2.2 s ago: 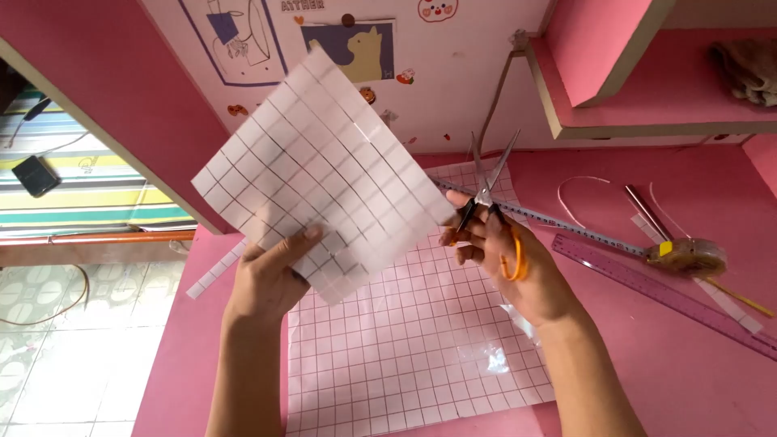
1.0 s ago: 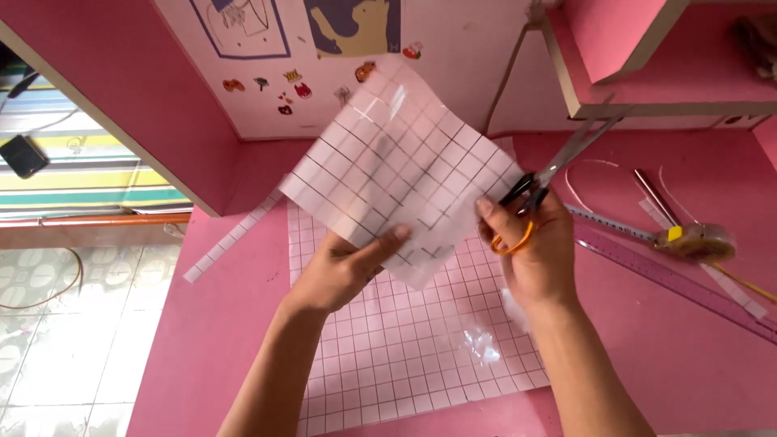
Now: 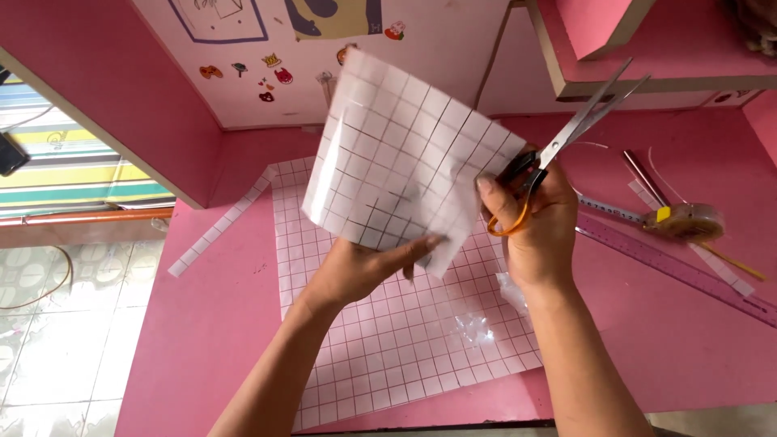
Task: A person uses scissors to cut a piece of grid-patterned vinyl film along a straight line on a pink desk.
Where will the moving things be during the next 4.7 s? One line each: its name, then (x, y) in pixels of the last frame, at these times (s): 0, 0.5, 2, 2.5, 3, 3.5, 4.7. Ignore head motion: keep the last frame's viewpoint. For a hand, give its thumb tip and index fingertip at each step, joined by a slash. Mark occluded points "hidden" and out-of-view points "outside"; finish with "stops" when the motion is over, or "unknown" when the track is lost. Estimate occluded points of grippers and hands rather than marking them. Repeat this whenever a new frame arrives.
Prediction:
small square of white grid-patterned vinyl film: (401, 158) (317, 132) (296, 139) (298, 138) (301, 137) (298, 138) (292, 137)
scissors with orange and black handles: (546, 157) (437, 221) (404, 230) stops
left hand: (442, 242)/(440, 243) (419, 200)/(405, 187) (389, 205)/(386, 193) (390, 207)/(387, 194) (389, 202)/(384, 189) (392, 204)/(384, 190) (388, 208)/(375, 181)
right hand: (483, 184)/(506, 168) (420, 262)/(405, 234) (395, 265)/(394, 282) stops

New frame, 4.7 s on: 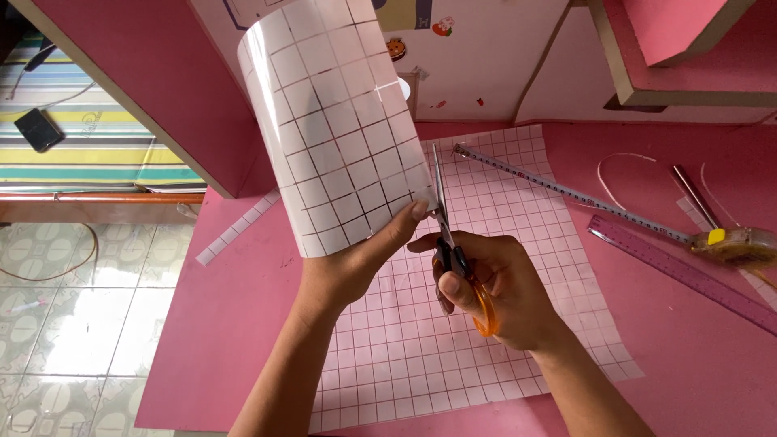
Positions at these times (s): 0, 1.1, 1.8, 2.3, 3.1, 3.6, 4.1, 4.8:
right hand: (434, 275)/(434, 290) (433, 278)/(430, 288) (434, 278)/(421, 274) (434, 281)/(416, 261) stops

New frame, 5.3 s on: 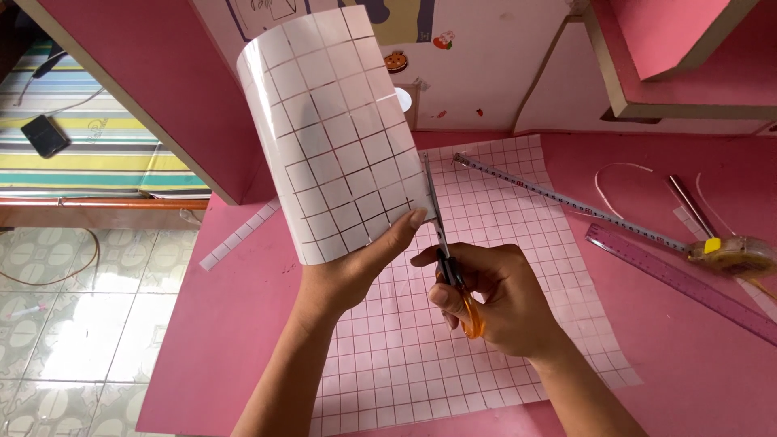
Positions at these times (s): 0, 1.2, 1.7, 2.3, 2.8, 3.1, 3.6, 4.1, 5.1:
small square of white grid-patterned vinyl film: (333, 136) (330, 136) (330, 136) (330, 133) (339, 136) (345, 138) (363, 144) stops
scissors with orange and black handles: (443, 246) (443, 247) (444, 246) (442, 247) (448, 246) (456, 245) stops
left hand: (427, 219)/(412, 189) (431, 222)/(412, 192) (420, 216)/(405, 226) (404, 196)/(403, 230) (418, 209)/(417, 214) (427, 212)/(429, 219) (438, 216)/(433, 234) (434, 215)/(427, 238) (435, 214)/(420, 241)
right hand: (428, 291)/(416, 268) (428, 291)/(416, 271) (429, 290)/(418, 271) (420, 306)/(415, 269) (429, 295)/(421, 264) (448, 292)/(424, 266) (449, 289)/(430, 269) (450, 286)/(431, 268) (444, 285)/(431, 271)

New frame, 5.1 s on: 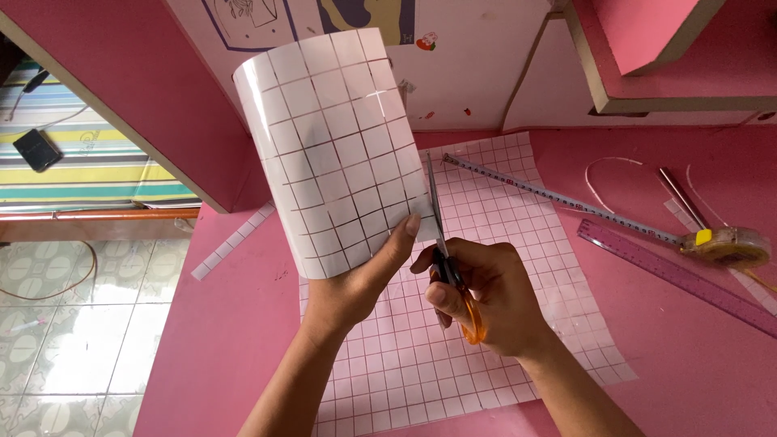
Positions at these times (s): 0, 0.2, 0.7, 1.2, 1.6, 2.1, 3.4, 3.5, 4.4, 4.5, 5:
left hand: (414, 219)/(400, 246) (416, 217)/(398, 249) (415, 219)/(394, 252) (415, 222)/(392, 255) (416, 221)/(392, 257) (416, 223)/(390, 258) (415, 222)/(394, 256) (417, 223)/(393, 259) (416, 224)/(394, 250) (417, 223)/(391, 253) (416, 226)/(397, 251)

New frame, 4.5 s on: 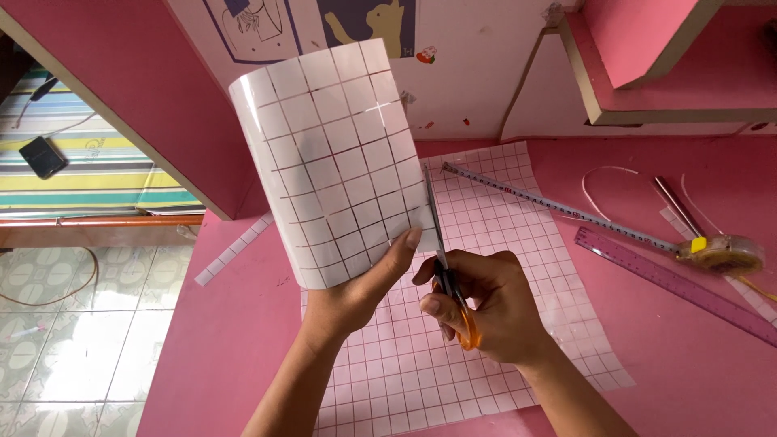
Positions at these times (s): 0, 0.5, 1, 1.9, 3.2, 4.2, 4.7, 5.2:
small square of white grid-patterned vinyl film: (335, 161) (335, 163) (335, 162) (335, 162) (339, 164) (359, 172) stops
left hand: (416, 230)/(391, 259) (415, 233)/(397, 257) (417, 232)/(394, 261) (417, 232)/(391, 264) (419, 232)/(397, 259) (438, 241)/(424, 253) (437, 245)/(433, 249) (438, 246)/(436, 244)
right hand: (422, 304)/(419, 288) (422, 305)/(421, 289) (421, 305)/(422, 290) (422, 305)/(421, 290) (426, 302)/(421, 287) (433, 292)/(434, 285) stops

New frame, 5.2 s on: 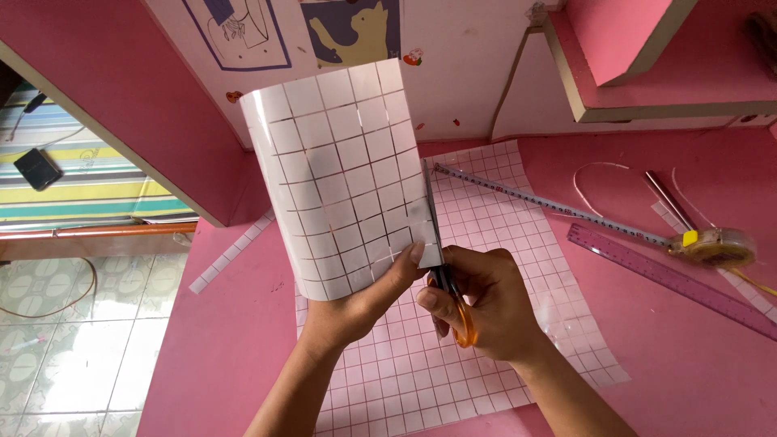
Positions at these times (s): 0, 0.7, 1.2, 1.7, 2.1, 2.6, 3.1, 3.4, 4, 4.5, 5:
left hand: (422, 249)/(420, 247) (424, 252)/(425, 254) (420, 252)/(420, 247) (423, 251)/(419, 259) (423, 253)/(424, 254) (422, 250)/(417, 259) (424, 251)/(421, 269) (423, 256)/(423, 257) (427, 256)/(424, 261) (426, 256)/(419, 251) (429, 253)/(421, 269)

